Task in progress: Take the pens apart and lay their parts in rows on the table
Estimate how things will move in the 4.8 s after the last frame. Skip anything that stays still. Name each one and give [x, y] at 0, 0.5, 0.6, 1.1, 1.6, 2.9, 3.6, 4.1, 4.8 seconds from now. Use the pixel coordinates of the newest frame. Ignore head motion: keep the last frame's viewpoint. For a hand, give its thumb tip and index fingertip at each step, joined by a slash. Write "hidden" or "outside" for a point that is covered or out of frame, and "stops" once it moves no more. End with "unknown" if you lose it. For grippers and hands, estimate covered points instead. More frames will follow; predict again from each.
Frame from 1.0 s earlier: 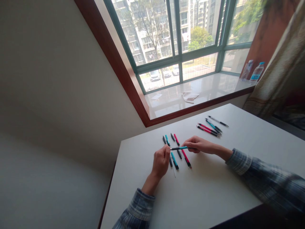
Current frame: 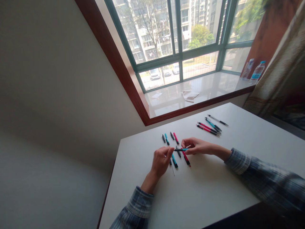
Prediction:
teal pen (barrel): [183, 150] [182, 149] [182, 149] [182, 146] [186, 143] [184, 128] [185, 130] [174, 148] [177, 149]
small silver pen tip: hidden hidden hidden [171, 143] [181, 148] [179, 131] [175, 127] stops
left hand: [173, 148]/[170, 159] [171, 147]/[171, 156] [171, 147]/[171, 156] [170, 146]/[169, 152] [180, 153]/[180, 154] [173, 151]/[175, 149] [165, 143]/[168, 141] [165, 143]/[171, 136] [168, 142]/[174, 144]
right hand: [185, 155]/[185, 150] [183, 148]/[178, 151] [183, 148]/[178, 152] [182, 149]/[181, 147] [179, 151]/[180, 150] [181, 131]/[180, 131] [183, 125]/[179, 128] [173, 145]/[172, 151] [176, 145]/[174, 153]

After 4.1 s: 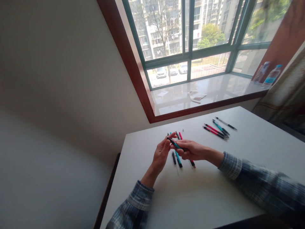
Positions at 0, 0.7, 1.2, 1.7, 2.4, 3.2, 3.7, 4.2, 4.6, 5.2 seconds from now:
teal pen (barrel): [176, 146] [179, 146] [175, 142] [176, 141] [175, 140] [177, 141] [177, 144] [185, 141] stops
black pen grip section: hidden hidden hidden hidden hidden hidden [167, 136] [170, 140] [174, 143] [177, 144]
thin white ink refill: hidden hidden hidden hidden hidden hidden [172, 141] [177, 135] [176, 140] [176, 140]
left hand: [169, 140]/[175, 134] [172, 139]/[177, 141] [173, 138]/[172, 138] [171, 136]/[169, 138] [171, 136]/[169, 137] [174, 139]/[172, 137] [164, 135]/[165, 135] [171, 139]/[171, 135] [175, 141]/[171, 142] [177, 142]/[174, 143]
right hand: [176, 143]/[175, 148] [179, 142]/[176, 150] [176, 143]/[175, 147] [174, 144]/[175, 142] [174, 142]/[175, 143] [174, 144]/[175, 144] [175, 143]/[174, 148] [176, 145]/[175, 140] [176, 151]/[173, 140] [176, 152]/[173, 140]

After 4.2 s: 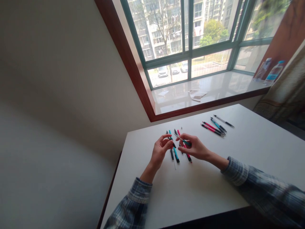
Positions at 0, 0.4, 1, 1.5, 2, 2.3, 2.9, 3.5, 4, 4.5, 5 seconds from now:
teal pen (barrel): [186, 142] [187, 144] [186, 144] [196, 133] [193, 133] [193, 133] hidden hidden hidden [185, 145] [188, 140]
black pen grip section: [172, 142] [176, 145] [178, 146] [188, 135] [185, 134] stops
thin white ink refill: [178, 137] [178, 142] [177, 142] [171, 145] [174, 147] [175, 147] [173, 141] [174, 143] [173, 143] [173, 144] [181, 140]
tiny pen spring: hidden hidden hidden hidden hidden hidden hidden hidden hidden [168, 139] [159, 137]
left hand: [173, 141]/[172, 136] [177, 144]/[173, 144] [179, 145]/[175, 145] [172, 142]/[172, 145] [176, 146]/[176, 147] [177, 147]/[177, 148] [174, 143]/[173, 138] [173, 141]/[173, 143] [168, 138]/[169, 140] [169, 139]/[170, 141] [160, 136]/[161, 138]
right hand: [178, 148]/[177, 142] [178, 153]/[175, 142] [178, 154]/[175, 141] [190, 138]/[187, 130] [188, 138]/[185, 131] [187, 138]/[185, 131] [182, 136]/[182, 141] [176, 144]/[176, 148] [176, 145]/[177, 149] [177, 149]/[179, 150] [183, 144]/[185, 146]

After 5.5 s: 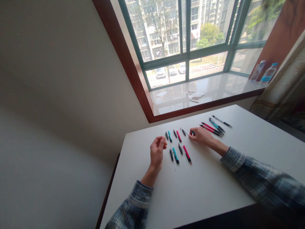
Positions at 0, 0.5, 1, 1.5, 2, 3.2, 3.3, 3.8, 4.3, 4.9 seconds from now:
teal pen (barrel): [193, 134] [192, 135] [191, 135] [191, 133] [186, 142] [192, 129] [192, 129] [196, 129] [194, 130] [191, 131]
tiny pen spring: [164, 138] [165, 138] [167, 138] [169, 140] [177, 145] [185, 130] hidden hidden hidden hidden
left hand: [166, 138]/[166, 139] [166, 138]/[166, 139] [167, 138]/[168, 139] [170, 139]/[171, 141] [180, 146]/[181, 149] [181, 148]/[182, 148] stops
right hand: [190, 135]/[192, 137] [188, 136]/[189, 137] [187, 137]/[188, 138] [186, 136]/[186, 136] [178, 149]/[176, 144] [186, 132]/[185, 129] [186, 132]/[185, 128] [191, 131]/[191, 131] [189, 132]/[189, 132] [187, 132]/[186, 132]

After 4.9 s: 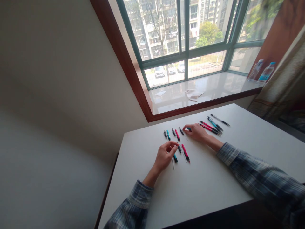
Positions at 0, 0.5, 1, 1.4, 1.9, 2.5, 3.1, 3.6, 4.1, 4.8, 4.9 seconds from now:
teal pen (barrel): [189, 129] [189, 130] [189, 130] [189, 130] [180, 133] [171, 137] [173, 135] [177, 125] [185, 128] stops
left hand: [179, 146]/[179, 147] [178, 145]/[179, 146] [178, 145]/[179, 146] [178, 146]/[179, 146] [173, 141]/[172, 139] [172, 141]/[170, 139] stops
right hand: [185, 130]/[184, 130] [185, 132]/[184, 131] [185, 132]/[184, 131] [185, 132]/[184, 130] [181, 133]/[178, 133] [178, 138]/[177, 135] [180, 133]/[179, 129] [186, 124]/[188, 122] [191, 132]/[189, 130] [188, 131]/[187, 132] [188, 132]/[186, 133]

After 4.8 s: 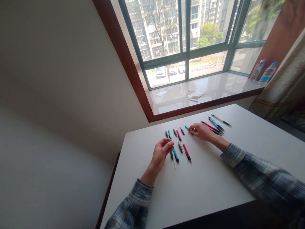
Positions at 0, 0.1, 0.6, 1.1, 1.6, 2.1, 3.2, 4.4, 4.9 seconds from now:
teal pen with black grip: [215, 124] [215, 124] [215, 124] [215, 124] [215, 124] [215, 124] [215, 124] [213, 124] [206, 124]
left hand: [174, 142]/[172, 142] [174, 142]/[172, 141] [174, 142]/[172, 142] [175, 141]/[173, 141] [176, 142]/[176, 142] [179, 143]/[178, 142] [179, 144]/[178, 145] [167, 143]/[169, 139] [170, 141]/[170, 139]
right hand: [190, 131]/[189, 133] [190, 132]/[188, 133] [188, 135]/[187, 136] [184, 133]/[183, 134] [176, 142]/[176, 141] [178, 138]/[178, 139] [186, 128]/[185, 129] [212, 124]/[210, 120] [203, 120]/[202, 115]

